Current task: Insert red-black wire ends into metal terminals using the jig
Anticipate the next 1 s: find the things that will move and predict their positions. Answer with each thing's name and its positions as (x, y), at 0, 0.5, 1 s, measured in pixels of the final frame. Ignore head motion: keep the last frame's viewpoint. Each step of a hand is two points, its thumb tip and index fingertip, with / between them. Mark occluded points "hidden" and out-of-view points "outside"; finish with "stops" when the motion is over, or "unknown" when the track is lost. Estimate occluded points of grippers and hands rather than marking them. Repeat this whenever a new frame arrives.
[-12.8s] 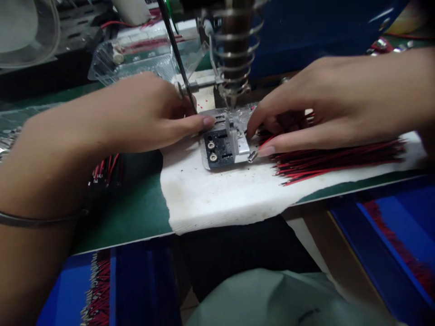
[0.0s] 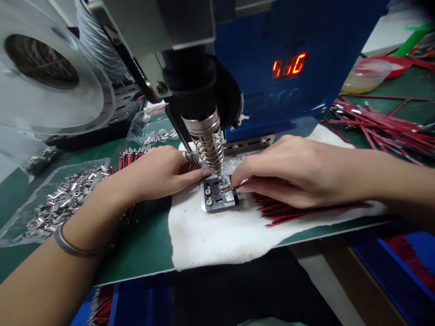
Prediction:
left hand: (206, 171)/(189, 179) (205, 171)/(190, 178) (205, 170)/(195, 173)
right hand: (244, 185)/(239, 192) (244, 190)/(241, 195) (244, 189)/(249, 195)

